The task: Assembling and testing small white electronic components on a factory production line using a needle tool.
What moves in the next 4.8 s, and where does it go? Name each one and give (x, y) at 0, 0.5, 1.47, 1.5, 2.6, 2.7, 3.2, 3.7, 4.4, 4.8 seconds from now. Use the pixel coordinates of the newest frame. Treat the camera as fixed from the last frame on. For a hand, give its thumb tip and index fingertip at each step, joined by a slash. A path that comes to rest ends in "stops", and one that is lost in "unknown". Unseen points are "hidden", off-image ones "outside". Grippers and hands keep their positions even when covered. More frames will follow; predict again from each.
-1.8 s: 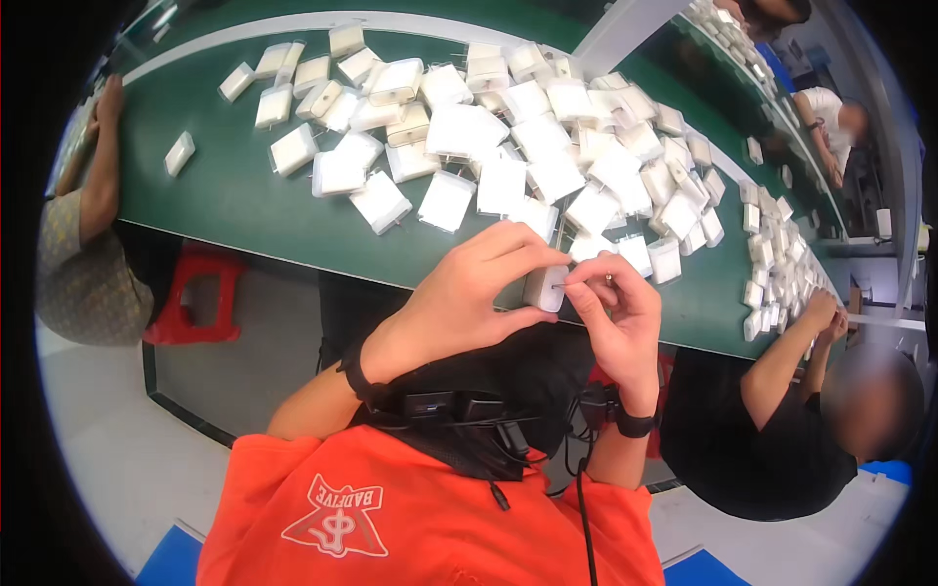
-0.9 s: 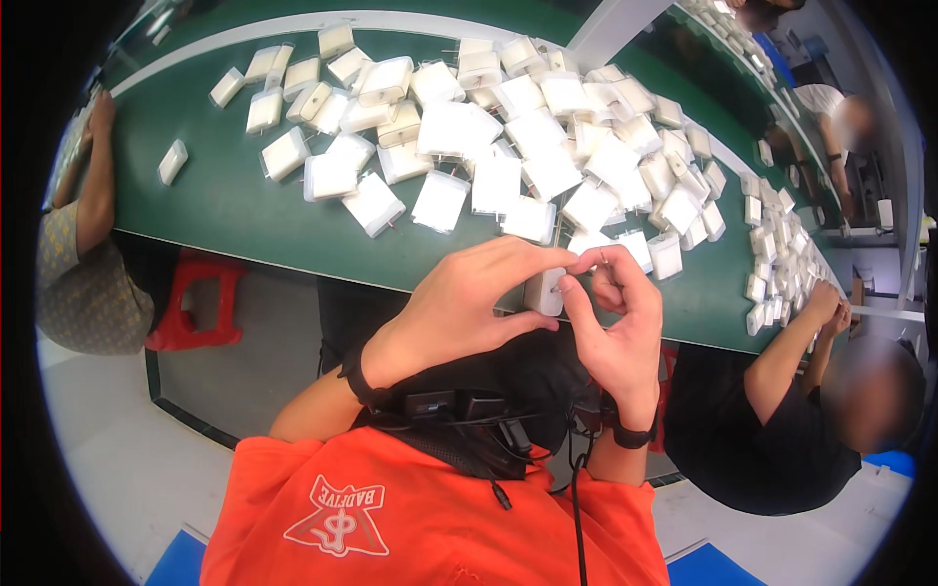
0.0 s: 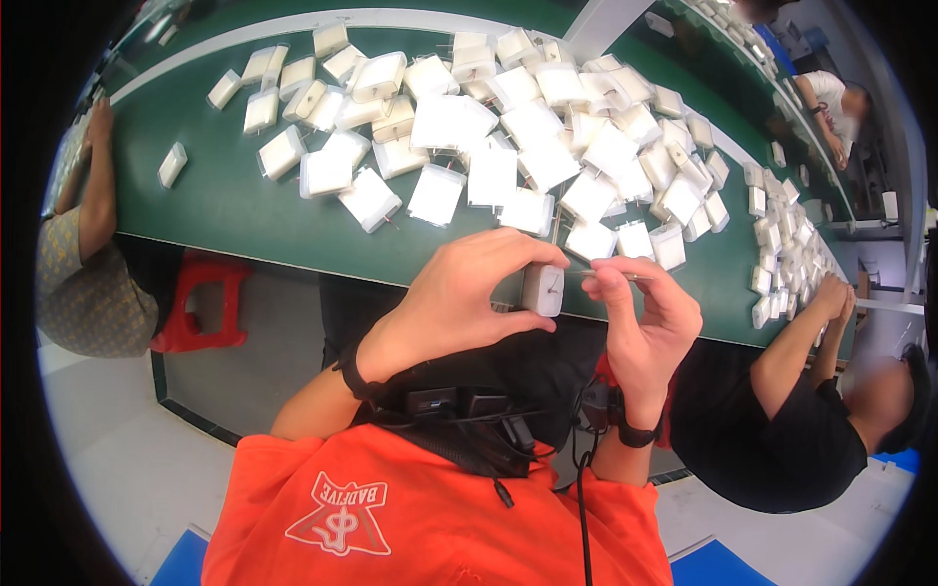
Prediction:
thin metal needle tool: (604, 274) (601, 272) (599, 273) (599, 273) hidden hidden (624, 285) (609, 289) (609, 288) (605, 280)
right hand: (597, 269)/(598, 262) (594, 266)/(595, 259) (591, 265)/(594, 262) (589, 267)/(592, 262) (555, 299)/(564, 277) (563, 297)/(569, 279) (616, 278)/(607, 269) (605, 280)/(594, 282) (600, 277)/(592, 280) (584, 269)/(580, 276)

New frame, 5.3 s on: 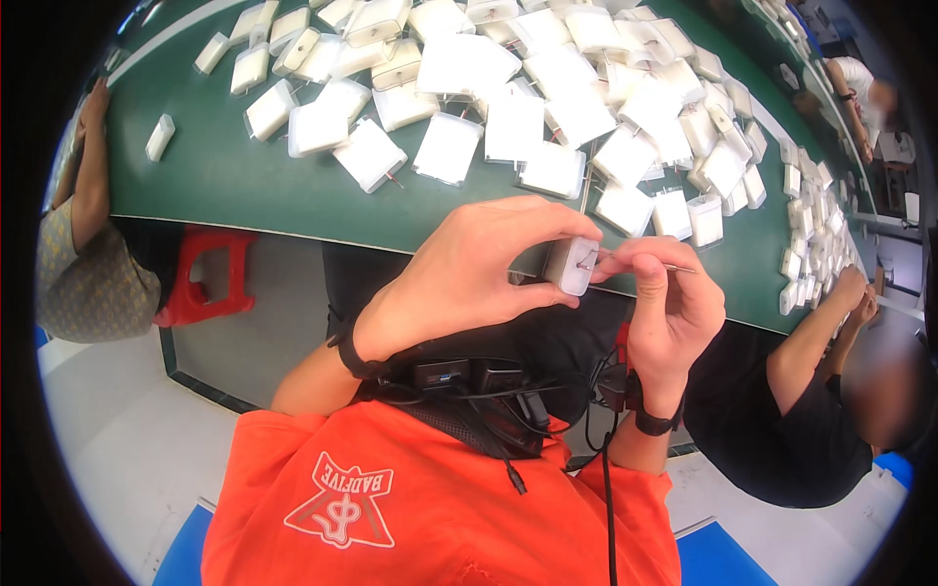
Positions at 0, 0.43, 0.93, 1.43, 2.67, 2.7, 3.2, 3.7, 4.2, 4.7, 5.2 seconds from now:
thin metal needle tool: (645, 264) (659, 282) (632, 295) hidden hidden hidden (651, 256) (643, 252) (641, 251) (615, 220) (655, 247)
right hand: (633, 248)/(620, 253) (649, 261)/(641, 256) (593, 283)/(604, 273) (592, 257)/(600, 242) (645, 231)/(640, 225) (647, 234)/(639, 227) (646, 248)/(647, 243) (634, 240)/(637, 240) (631, 239)/(633, 237) (616, 194)/(612, 205) (662, 245)/(648, 241)

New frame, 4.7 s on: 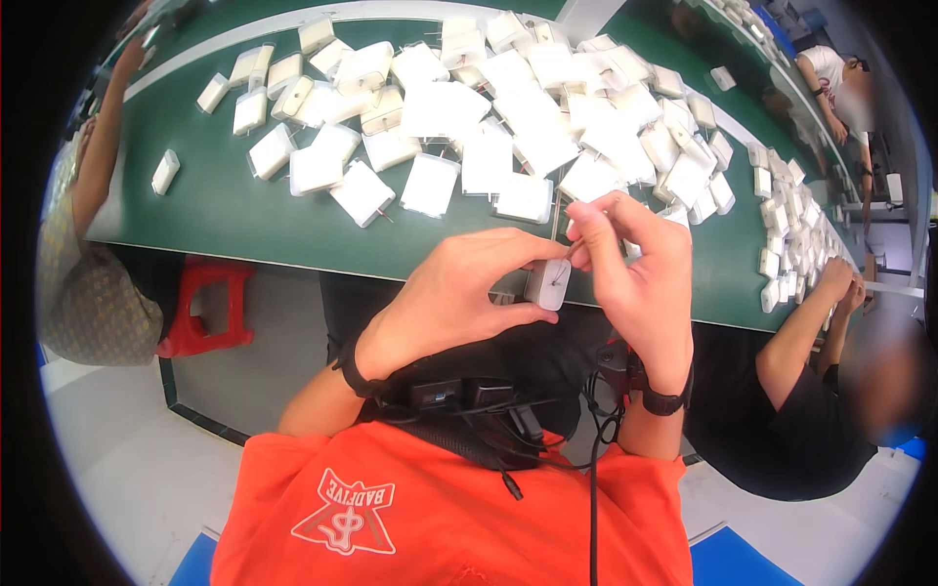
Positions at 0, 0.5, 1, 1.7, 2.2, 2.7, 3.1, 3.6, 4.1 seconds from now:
thin metal needle tool: (582, 240) (619, 262) (613, 264) hidden hidden hidden hidden hidden hidden
left hand: (543, 311)/(560, 254) (546, 312)/(567, 253) (546, 314)/(564, 253) (546, 309)/(563, 252) (545, 311)/(562, 254) (548, 311)/(562, 254) (552, 310)/(565, 247) (556, 313)/(571, 240) (564, 318)/(581, 237)
right hand: (581, 218)/(579, 227) (625, 259)/(613, 257) (611, 256)/(592, 257) (578, 270)/(584, 262) (574, 258)/(582, 254) (566, 259)/(578, 258) (580, 244)/(583, 245) (586, 266)/(589, 242) (594, 271)/(596, 261)

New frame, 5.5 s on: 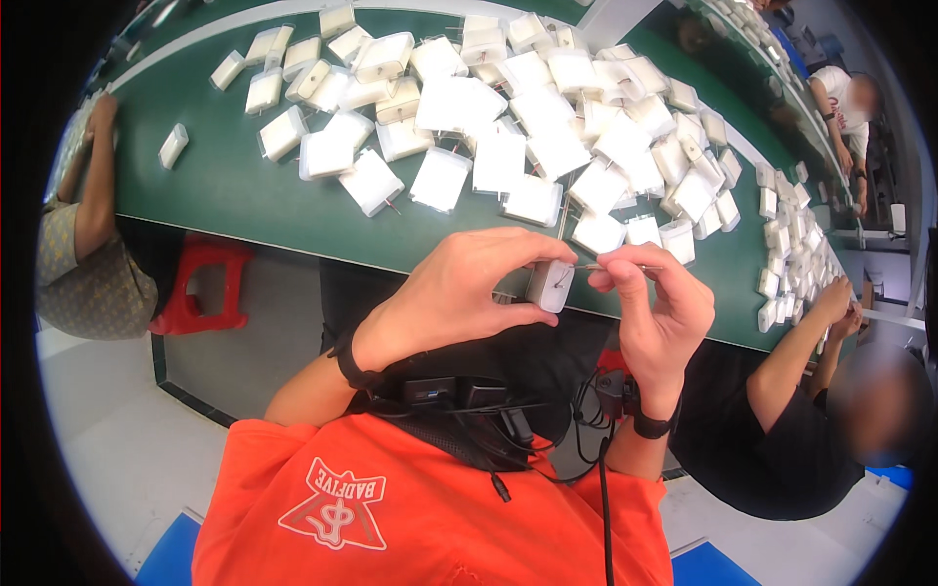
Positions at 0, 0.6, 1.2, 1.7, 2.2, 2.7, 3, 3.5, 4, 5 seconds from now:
thin metal needle tool: (610, 267) (605, 267) (610, 266) (620, 275) (606, 270) (607, 260) (607, 254) (608, 244) (621, 273) (595, 266)
left hand: (546, 315)/(572, 255) (546, 317)/(570, 256) (545, 312)/(568, 253) (545, 312)/(569, 255) (545, 312)/(567, 253) (550, 310)/(566, 249) (550, 317)/(552, 246) (546, 322)/(566, 253) stops
right hand: (603, 260)/(604, 254) (600, 256)/(600, 252) (608, 246)/(603, 252) (612, 262)/(607, 262) (595, 257)/(595, 258) (566, 290)/(583, 278) (558, 273)/(566, 268) (587, 249)/(592, 244) (616, 261)/(610, 257) (576, 256)/(581, 255)

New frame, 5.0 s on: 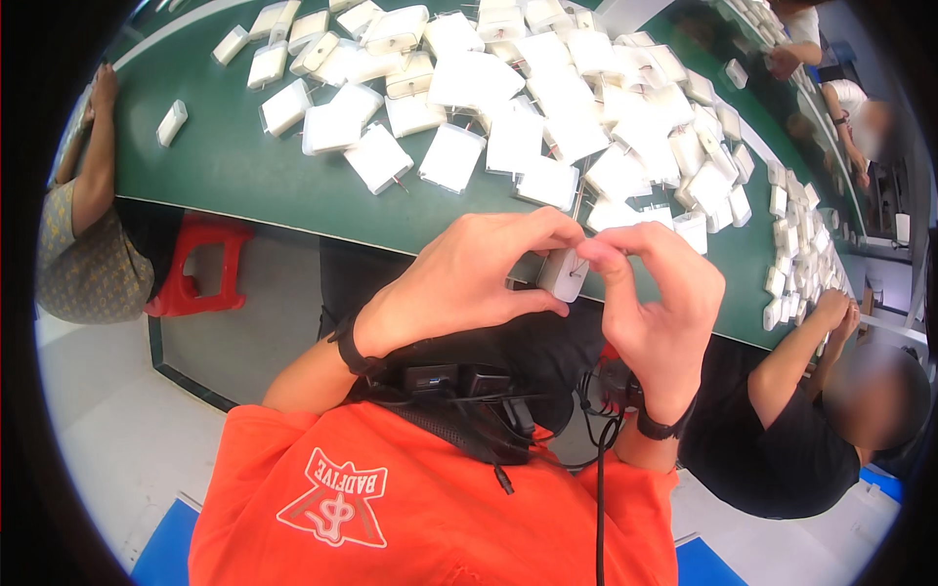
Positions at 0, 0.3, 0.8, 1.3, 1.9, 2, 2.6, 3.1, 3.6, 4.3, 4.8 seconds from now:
white USB charger: (564, 274) (567, 259) (343, 222) outside outside stops
thin metal needle tool: (613, 252) (615, 213) (679, 289) (674, 277) hidden hidden hidden hidden hidden hidden hidden
white USB charger: (736, 72) (736, 72) (736, 72) (736, 72) (771, 121) (767, 119) (715, 192) (656, 236) (589, 282) (492, 284) (503, 282)
white USB charger: hidden hidden outside outside outside outside outside (441, 11) stops
left hand: (554, 310)/(574, 242) (560, 300)/(574, 233) (473, 292)/(519, 157) outside outside outside outside outside (585, 309)/(584, 276) (519, 297)/(539, 267) (524, 303)/(539, 275)
right hand: (593, 241)/(598, 240) (612, 195)/(613, 203) (704, 280)/(683, 281) (700, 265)/(682, 264) (770, 113)/(777, 138) (760, 112)/(771, 135) (702, 217)/(704, 177) (637, 358)/(653, 305) (588, 327)/(602, 277) (544, 303)/(556, 268) (555, 315)/(574, 276)

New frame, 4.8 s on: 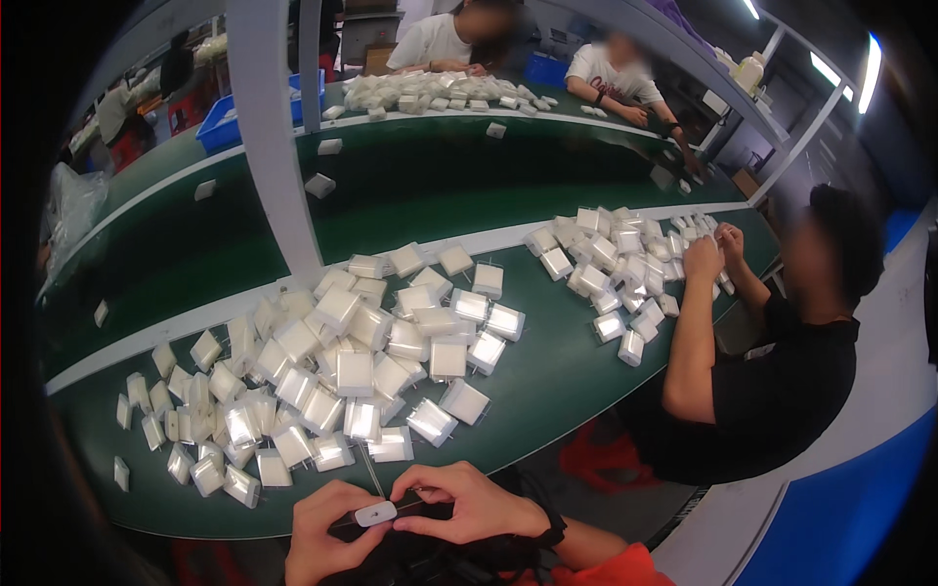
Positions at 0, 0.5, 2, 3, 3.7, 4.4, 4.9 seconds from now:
white USB charger: (375, 514) (355, 511) (382, 485) stops
left hand: (386, 526)/(377, 505) (376, 525)/(364, 506) (385, 511)/(371, 471) (389, 512)/(369, 471) (387, 513)/(371, 472) (394, 512)/(367, 475) (390, 504)/(367, 486)
right hand: (402, 526)/(396, 494) (390, 522)/(385, 495) (385, 503)/(373, 466) (403, 492)/(391, 486) (397, 508)/(389, 502) (400, 490)/(393, 484) (388, 476)/(390, 470)

